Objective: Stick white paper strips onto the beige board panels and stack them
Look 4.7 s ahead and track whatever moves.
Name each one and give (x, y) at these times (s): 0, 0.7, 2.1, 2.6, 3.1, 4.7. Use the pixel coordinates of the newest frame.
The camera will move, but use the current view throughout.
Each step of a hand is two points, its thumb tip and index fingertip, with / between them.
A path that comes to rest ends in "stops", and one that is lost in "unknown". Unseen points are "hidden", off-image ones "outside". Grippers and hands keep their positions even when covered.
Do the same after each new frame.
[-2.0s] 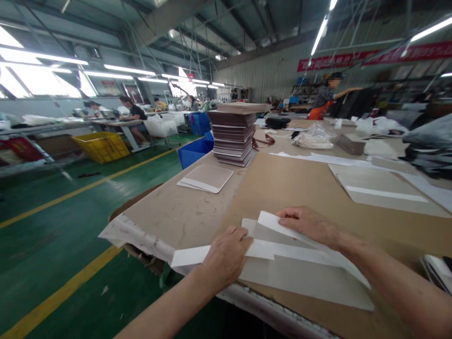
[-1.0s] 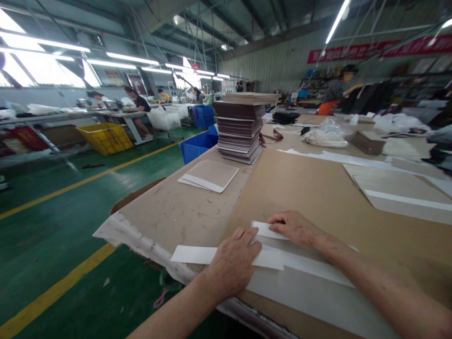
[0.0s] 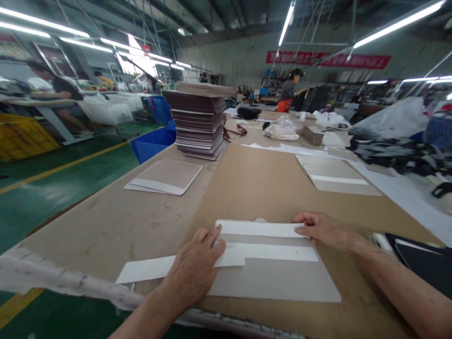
white paper strip: (261, 229) (257, 228) (258, 227) (260, 231) (257, 229) (256, 205)
right hand: (298, 230)/(295, 227) (300, 231)/(301, 229) (304, 238)/(302, 232) (301, 239)/(299, 231) (302, 238)/(300, 233) (269, 210)/(260, 210)

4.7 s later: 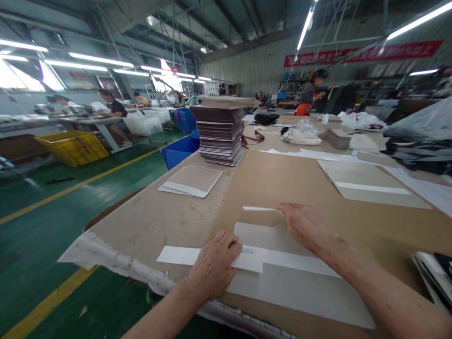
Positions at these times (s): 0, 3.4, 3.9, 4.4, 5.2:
white paper strip: (198, 256) outside outside (368, 247) (281, 239)
left hand: (231, 263)/(241, 255) (306, 293)/(317, 295) outside (233, 272)/(240, 280) (241, 248)/(244, 243)
right hand: (289, 215)/(280, 215) outside (369, 284)/(345, 272) (332, 196)/(329, 201) (250, 226)/(250, 228)

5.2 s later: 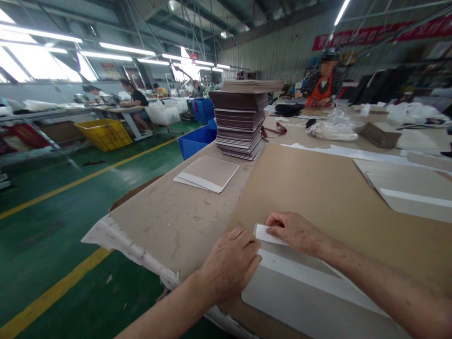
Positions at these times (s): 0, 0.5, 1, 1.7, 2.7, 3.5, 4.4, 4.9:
white paper strip: (311, 254) (307, 250) (319, 246) (304, 243) (301, 241) (308, 243) outside outside
beige board panel: (314, 284) (314, 284) (314, 284) (314, 284) (314, 284) (314, 283) outside outside
left hand: (261, 257)/(263, 251) (261, 258)/(263, 250) (258, 253)/(262, 251) (258, 256)/(263, 244) (267, 255)/(272, 235) (268, 275)/(269, 242) unknown
right hand: (271, 231)/(270, 234) (269, 232)/(269, 234) (352, 259)/(332, 242) (372, 260)/(374, 262) (379, 267)/(360, 261) (422, 303)/(373, 268) unknown

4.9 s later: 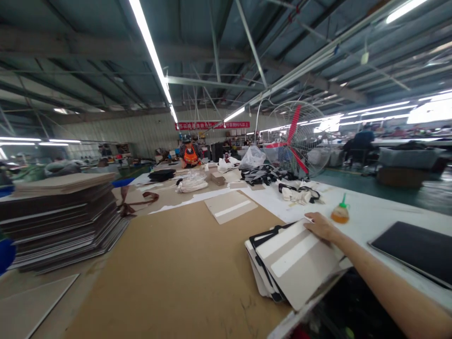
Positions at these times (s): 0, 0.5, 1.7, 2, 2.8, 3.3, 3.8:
white paper strip: (281, 238) (287, 241) (299, 227) (289, 228) (285, 224) (284, 226) (280, 227)
beige board panel: (298, 259) (304, 262) (307, 235) (297, 244) (290, 241) (293, 238) (298, 248)
right hand: (307, 223)/(305, 216) (320, 269)/(317, 250) (346, 231)/(331, 233) (332, 258)/(335, 239) (329, 278)/(315, 246) (328, 264)/(309, 243) (283, 220)/(279, 219)

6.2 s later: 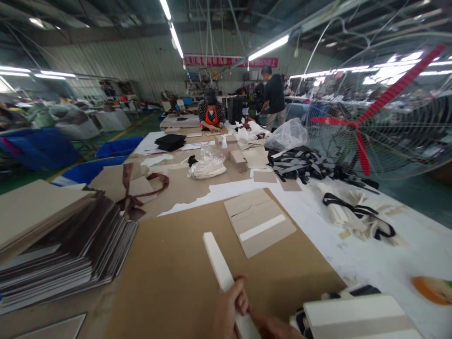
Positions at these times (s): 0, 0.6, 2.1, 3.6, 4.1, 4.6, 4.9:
pile of beige board panels: (258, 220) (259, 224) (235, 256) hidden hidden outside outside
bundle of white paper strips: (226, 281) (230, 237) (189, 265) outside outside hidden hidden
left hand: (243, 275)/(245, 278) (241, 238)/(236, 239) (196, 257)/(196, 260) outside unknown

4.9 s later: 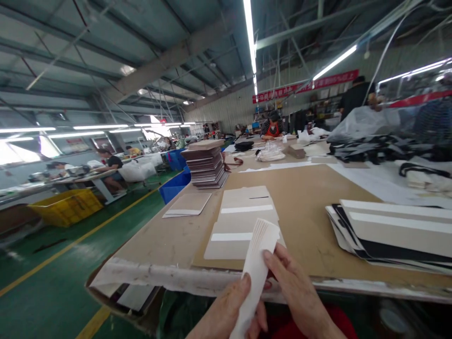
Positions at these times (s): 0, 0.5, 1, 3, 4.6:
bundle of white paper strips: (253, 275) (247, 298) (240, 282) (191, 247) (192, 250)
white paper strip: hidden hidden (251, 260) (280, 241) (250, 224)
left hand: (249, 275)/(271, 306) (251, 277)/(266, 284) (243, 261)/(259, 272) (190, 253)/(199, 254) (212, 248)/(219, 236)
right hand: (265, 251)/(256, 248) (255, 272)/(256, 243) (253, 251)/(253, 255) (269, 235)/(271, 233) (230, 223)/(230, 225)

